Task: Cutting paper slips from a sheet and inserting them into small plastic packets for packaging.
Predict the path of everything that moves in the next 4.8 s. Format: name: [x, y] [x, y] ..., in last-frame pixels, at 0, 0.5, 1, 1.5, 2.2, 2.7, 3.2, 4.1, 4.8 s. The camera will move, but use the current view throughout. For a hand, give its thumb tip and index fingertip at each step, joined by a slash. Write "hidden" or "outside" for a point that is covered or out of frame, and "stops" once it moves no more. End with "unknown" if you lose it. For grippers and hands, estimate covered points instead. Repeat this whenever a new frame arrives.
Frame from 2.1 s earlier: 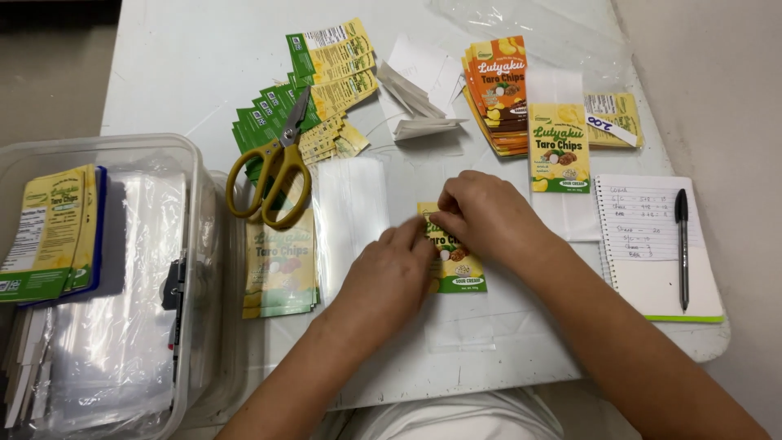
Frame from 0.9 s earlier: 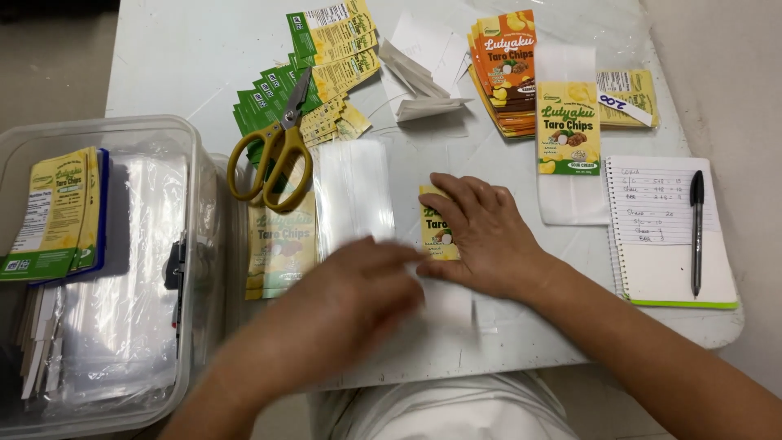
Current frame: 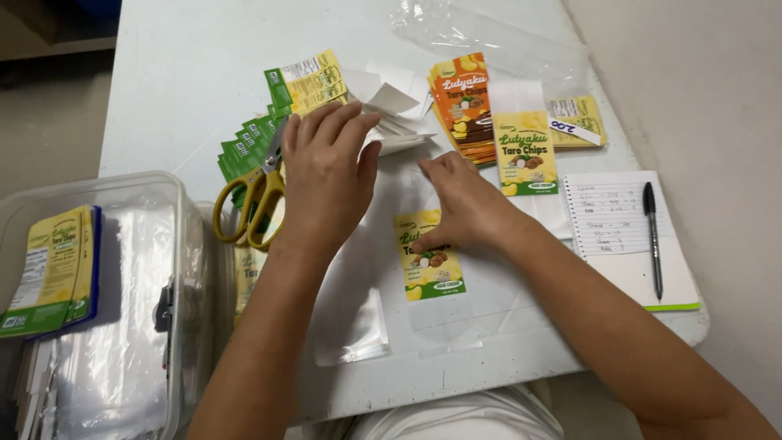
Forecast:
yellow taro chips label: [429, 254] [427, 250] [543, 142] [527, 151] stops
clear plastic packet: [431, 266] [415, 265] [541, 153] [527, 164] stops
clear plastic packet: [351, 281] [351, 281] [351, 281] [351, 281] [331, 272] [335, 274] [443, 263] [444, 275] [444, 275]
yellow taro chips label: [249, 271] [249, 271] [249, 271] [249, 271] [249, 271] [249, 271] [249, 271] [286, 283] [253, 298]
left hand: [371, 146]/[375, 119] [315, 176]/[319, 158] [308, 174]/[313, 154] [299, 171]/[302, 152] [236, 169]/[222, 138] [245, 168]/[230, 139] [230, 173]/[214, 142] [210, 170]/[195, 142] [182, 174]/[171, 145]
right hand: [415, 254]/[425, 161] [420, 247]/[421, 166] [552, 109]/[570, 78] [535, 114]/[549, 84] [325, 229]/[334, 165] [333, 208]/[334, 185] [442, 189]/[439, 177] [296, 326]/[295, 307] [270, 306]/[266, 303]

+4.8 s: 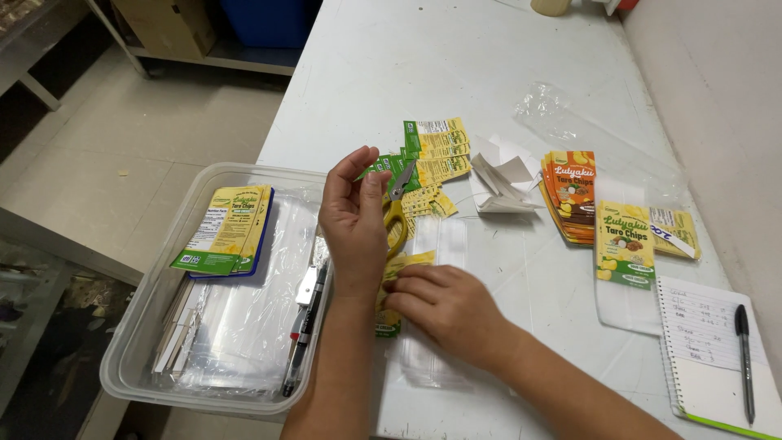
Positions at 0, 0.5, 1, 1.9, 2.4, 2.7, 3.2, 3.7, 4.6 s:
yellow taro chips label: [401, 288] [502, 224] [496, 222] [497, 228] [501, 237] [512, 237] [540, 210] [593, 174] [582, 181]
yellow-handled scissors: [393, 210] [393, 210] [393, 210] [393, 210] [393, 210] [398, 185] [392, 195] [476, 211] [488, 231]
left hand: [373, 177]/[370, 154] [452, 205]/[461, 205] [461, 216]/[461, 218] [461, 222]/[457, 212] [472, 227]/[470, 213] [404, 204]/[407, 192] [387, 217]/[384, 200] [485, 239]/[476, 215] [478, 270]/[480, 219]
right hand: [397, 302]/[390, 299] [500, 266]/[494, 269] [529, 250]/[534, 223] [514, 256]/[522, 227] [501, 264]/[508, 230] [481, 259]/[484, 255] [498, 219]/[505, 218] [533, 178]/[536, 181] [529, 190]/[546, 173]

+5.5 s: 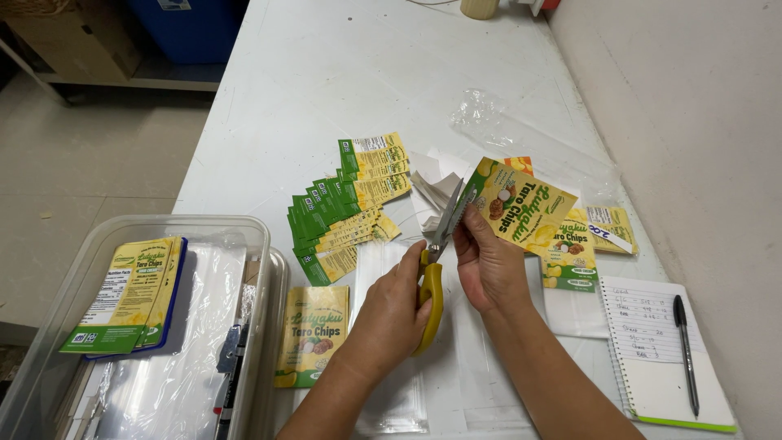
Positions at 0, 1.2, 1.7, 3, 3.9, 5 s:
yellow taro chips label: [516, 205] [515, 206] [507, 211] [497, 215] [484, 217] [490, 215]
yellow-handled scissors: [431, 260] [433, 259] [430, 257] [425, 255] [384, 238] [400, 246]
left hand: [427, 301]/[425, 243] [425, 301]/[427, 251] [424, 297]/[429, 250] [420, 292]/[425, 251] [403, 261]/[380, 234] [421, 277]/[394, 237]
right hand: [468, 210]/[488, 188] [467, 210]/[490, 189] [461, 216]/[485, 191] [447, 222]/[468, 196] [438, 219]/[450, 212] [443, 218]/[456, 218]

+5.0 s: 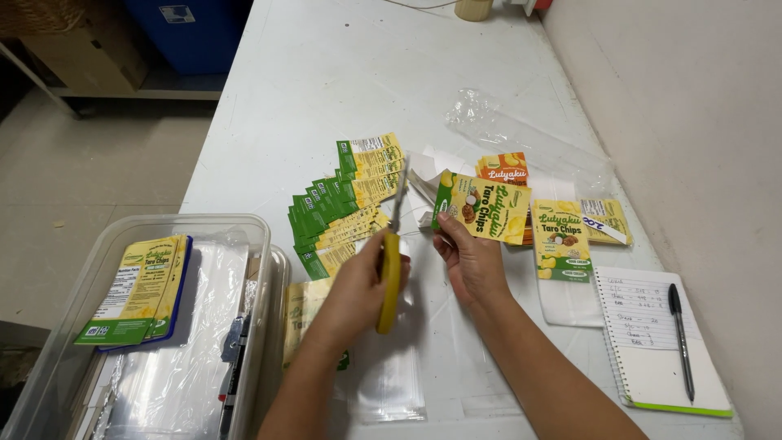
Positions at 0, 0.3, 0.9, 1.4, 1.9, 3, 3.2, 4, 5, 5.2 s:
yellow taro chips label: [481, 208] [488, 208] [488, 208] [475, 207] [450, 225] [482, 312] [483, 312] [483, 311] [478, 300] [477, 299]
yellow-handled scissors: [393, 238] [423, 250] [423, 250] [381, 227] [330, 230] stops
left hand: [415, 268]/[390, 232] [433, 286]/[411, 245] [418, 290]/[419, 241] [396, 257]/[372, 223] [325, 254]/[318, 229] [443, 283]/[454, 280] [444, 283]/[453, 281] [446, 284]/[451, 284] stops
right hand: [436, 212]/[449, 213] [442, 208]/[457, 197] [443, 216]/[464, 195] [432, 215]/[440, 207] [442, 262]/[443, 259] [453, 283]/[461, 275] stops

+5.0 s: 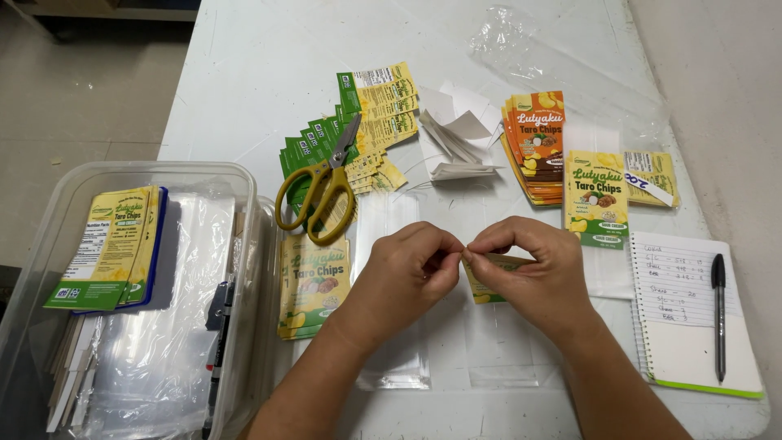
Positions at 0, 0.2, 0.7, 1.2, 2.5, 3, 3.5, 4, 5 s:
yellow taro chips label: [495, 276] [494, 275] [497, 284] [500, 289] [495, 290] [490, 276] [444, 230] [456, 212] [474, 216]
left hand: [454, 255]/[456, 254] [452, 253]/[458, 254] [456, 259]/[461, 261] [456, 261]/[463, 266] [451, 263]/[458, 265] [444, 259]/[451, 263] [465, 275]/[468, 270] [459, 252]/[449, 246] [444, 240]/[451, 205]
right hand: [468, 256]/[474, 252] [470, 256]/[475, 251] [469, 261]/[473, 254] [471, 269]/[477, 261] [465, 262]/[473, 260] [468, 259]/[494, 218] [471, 266]/[477, 223] [471, 248]/[468, 229] [496, 246]/[483, 199]

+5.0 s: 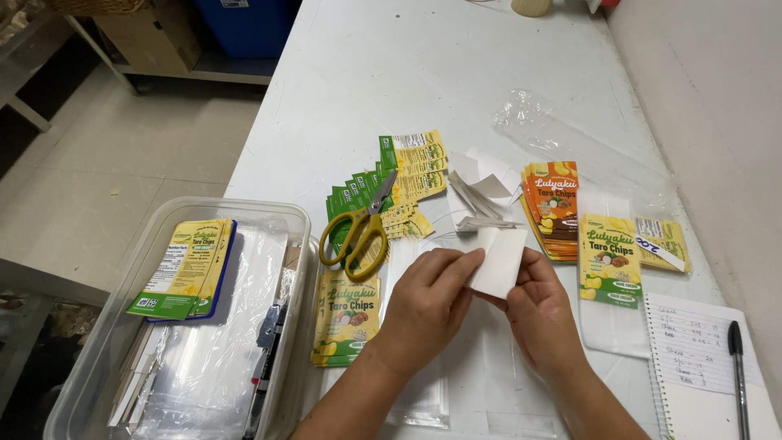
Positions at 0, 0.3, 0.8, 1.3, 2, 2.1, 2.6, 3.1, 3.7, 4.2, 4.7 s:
yellow taro chips label: [496, 263] [489, 291] [490, 294] [506, 310] [514, 317] [514, 319] [514, 323] stops
left hand: [470, 281]/[477, 251] [474, 284]/[486, 276] [484, 284]/[475, 275] [481, 308]/[488, 299] [485, 332]/[494, 308] [486, 331]/[494, 308] [486, 338]/[495, 313] [486, 339]/[496, 311] [487, 341]/[495, 305] stops
right hand: [516, 290]/[504, 250] [495, 286]/[500, 261] [492, 273]/[496, 277] [521, 315]/[528, 303] [529, 337]/[528, 309] [529, 338]/[529, 310] [528, 344]/[528, 316] [530, 343]/[530, 316] stops

